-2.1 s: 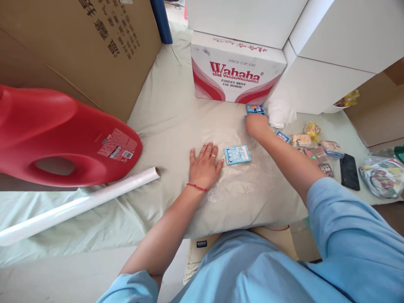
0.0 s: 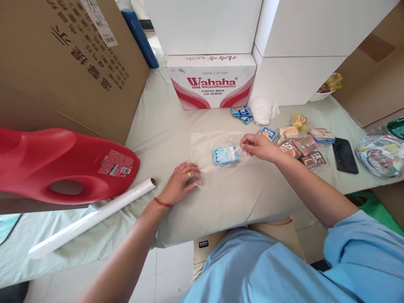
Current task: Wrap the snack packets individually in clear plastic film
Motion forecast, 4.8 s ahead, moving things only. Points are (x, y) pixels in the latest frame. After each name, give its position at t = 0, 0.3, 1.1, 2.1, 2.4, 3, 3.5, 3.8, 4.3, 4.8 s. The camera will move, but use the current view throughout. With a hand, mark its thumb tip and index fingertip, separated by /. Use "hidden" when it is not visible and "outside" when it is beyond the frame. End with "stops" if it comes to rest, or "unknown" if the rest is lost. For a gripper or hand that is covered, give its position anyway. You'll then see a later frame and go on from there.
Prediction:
stack of blue snack packets: (225, 155) (225, 155) (227, 154) (222, 159) (221, 157) (228, 153) (223, 157) (217, 158) (229, 155) (279, 167)
clear plastic film sheet: (223, 155) (221, 150) (226, 152) (223, 157) (221, 156) (237, 151) (228, 156) (216, 158) (229, 155) (279, 167)
left hand: (199, 181)/(199, 179) (191, 157)/(187, 164) (217, 158)/(223, 152) (214, 160)/(220, 158) (179, 149)/(186, 149) (222, 156)/(223, 156) (229, 170)/(231, 157) (233, 171)/(236, 163) (234, 204)/(238, 192) (232, 202)/(236, 192)
right hand: (241, 147)/(242, 148) (240, 139)/(241, 142) (243, 142)/(243, 143) (225, 158)/(219, 159) (226, 162)/(218, 163) (228, 172)/(219, 169) (241, 149)/(241, 146) (217, 152)/(215, 150) (213, 162)/(211, 158) (291, 167)/(291, 161)

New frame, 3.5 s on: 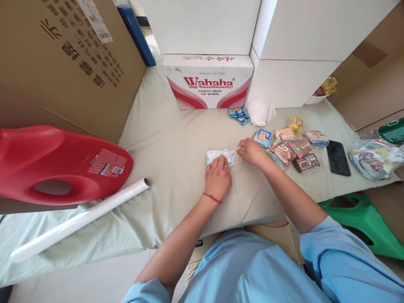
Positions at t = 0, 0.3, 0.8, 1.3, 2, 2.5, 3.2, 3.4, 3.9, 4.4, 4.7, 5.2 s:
stack of blue snack packets: (219, 157) (213, 158) (226, 155) (274, 168) (283, 174) stops
clear plastic film sheet: (225, 157) (213, 158) (226, 155) (274, 168) (283, 174) stops
clear plastic film sheet: hidden hidden hidden hidden (269, 112) (248, 124) (218, 141) (216, 142) (222, 147) (221, 144) (212, 133) (218, 148)
left hand: (225, 170)/(227, 158) (229, 172)/(232, 164) (229, 204)/(233, 193) (227, 203)/(231, 193) (225, 150)/(227, 148) (224, 151)/(223, 147) (210, 140)/(211, 139) (211, 142)/(210, 140) (213, 144)/(213, 143) (219, 143)/(217, 145) (204, 141)/(198, 143) (204, 150)/(198, 147)
right hand: (237, 150)/(238, 147) (213, 152)/(211, 150) (209, 162)/(207, 158) (286, 168)/(286, 163) (299, 163)/(295, 159) unknown

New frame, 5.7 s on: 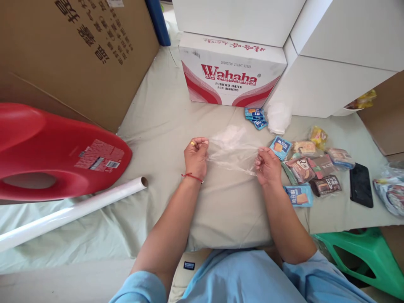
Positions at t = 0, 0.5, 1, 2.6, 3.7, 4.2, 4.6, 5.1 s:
stack of blue snack packets: (256, 117) (256, 117) (256, 117) (256, 117) hidden (252, 117) (242, 113) (261, 191)
clear plastic film sheet: (232, 149) (222, 154) (232, 169) (228, 172) (217, 173) stops
left hand: (209, 141)/(205, 142) (182, 147)/(180, 150) (201, 172)/(208, 167) (209, 172)/(206, 156) (206, 172)/(206, 157) (206, 172)/(205, 158) (211, 174)/(206, 157) (208, 177)/(201, 159)
right hand: (258, 149)/(261, 151) (258, 148)/(258, 153) (254, 160)/(252, 161) (246, 166)/(242, 156) unknown

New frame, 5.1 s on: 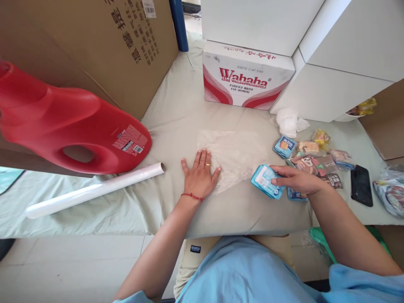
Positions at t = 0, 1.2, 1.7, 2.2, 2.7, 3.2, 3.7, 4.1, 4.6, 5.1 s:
stack of blue snack packets: (267, 181) (263, 159) (230, 156) (235, 156) stops
clear plastic film sheet: (230, 157) (230, 157) (230, 157) (230, 157) (230, 157) (236, 160) (244, 163) (255, 168) (247, 156) (235, 145)
right hand: (269, 179)/(262, 176) (268, 161)/(259, 150) (230, 154)/(221, 150) (236, 153)/(226, 150) (273, 163)/(269, 163) (261, 168)/(257, 163) (269, 169)/(271, 171) (270, 181)/(271, 186) (281, 161)/(282, 166) (258, 142)/(258, 141)

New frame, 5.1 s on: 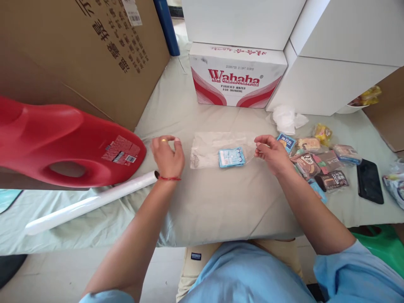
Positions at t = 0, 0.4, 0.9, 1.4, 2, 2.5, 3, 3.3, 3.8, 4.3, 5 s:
stack of blue snack packets: (232, 157) (232, 159) (234, 157) (228, 160) (235, 156) (236, 160) (235, 161) (235, 160) (233, 159) (232, 158) (240, 154)
clear plastic film sheet: (222, 151) (222, 147) (224, 147) (223, 156) (231, 157) (228, 159) (228, 161) (226, 160) (222, 159) (219, 161) (242, 154)
left hand: (178, 140)/(178, 141) (223, 160)/(231, 154) (226, 160)/(236, 153) (226, 165)/(232, 162) (226, 164)/(239, 161) (229, 162)/(239, 155) (232, 162)/(242, 157) (233, 165)/(242, 161) (236, 166)/(243, 162) (209, 161)/(204, 156) (232, 143)/(230, 145)
right hand: (252, 143)/(253, 142) (234, 152)/(229, 155) (231, 139)/(230, 138) (235, 161)/(232, 163) (232, 166)/(229, 168) (258, 147)/(254, 135) (266, 163)/(259, 165) (256, 154)/(259, 152) (240, 151)/(244, 151) (226, 170)/(222, 163) (231, 177)/(223, 169)

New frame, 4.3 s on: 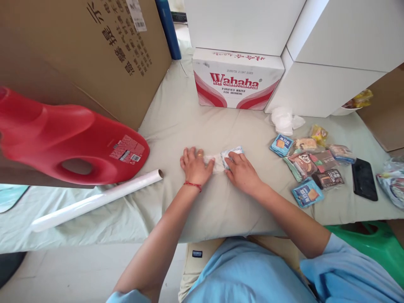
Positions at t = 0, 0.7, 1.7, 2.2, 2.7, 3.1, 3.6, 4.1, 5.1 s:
stack of blue snack packets: (233, 157) (240, 153) (242, 171) (316, 201) (341, 168) (345, 170) (350, 173) stops
clear plastic film sheet: (221, 160) (240, 153) (242, 171) (316, 201) (341, 168) (345, 170) (350, 173) stops
folded piece of plastic film: (298, 121) (298, 121) (298, 121) (298, 121) (298, 121) (298, 121) (298, 121) (296, 121) (256, 185)
left hand: (210, 160)/(206, 155) (233, 142)/(231, 145) (232, 161)/(228, 161) (246, 203)/(240, 201) (186, 211)/(186, 207) (183, 214)/(188, 209) (183, 206)/(183, 191) (182, 206)/(183, 194) (243, 189)/(241, 191)
right hand: (227, 169)/(223, 162) (232, 176)/(224, 168) (268, 173)/(262, 166) (321, 202)/(310, 191) (339, 169)/(338, 163) (349, 173)/(347, 165) (309, 207)/(300, 198) (296, 123)/(296, 122) (269, 187)/(266, 186)

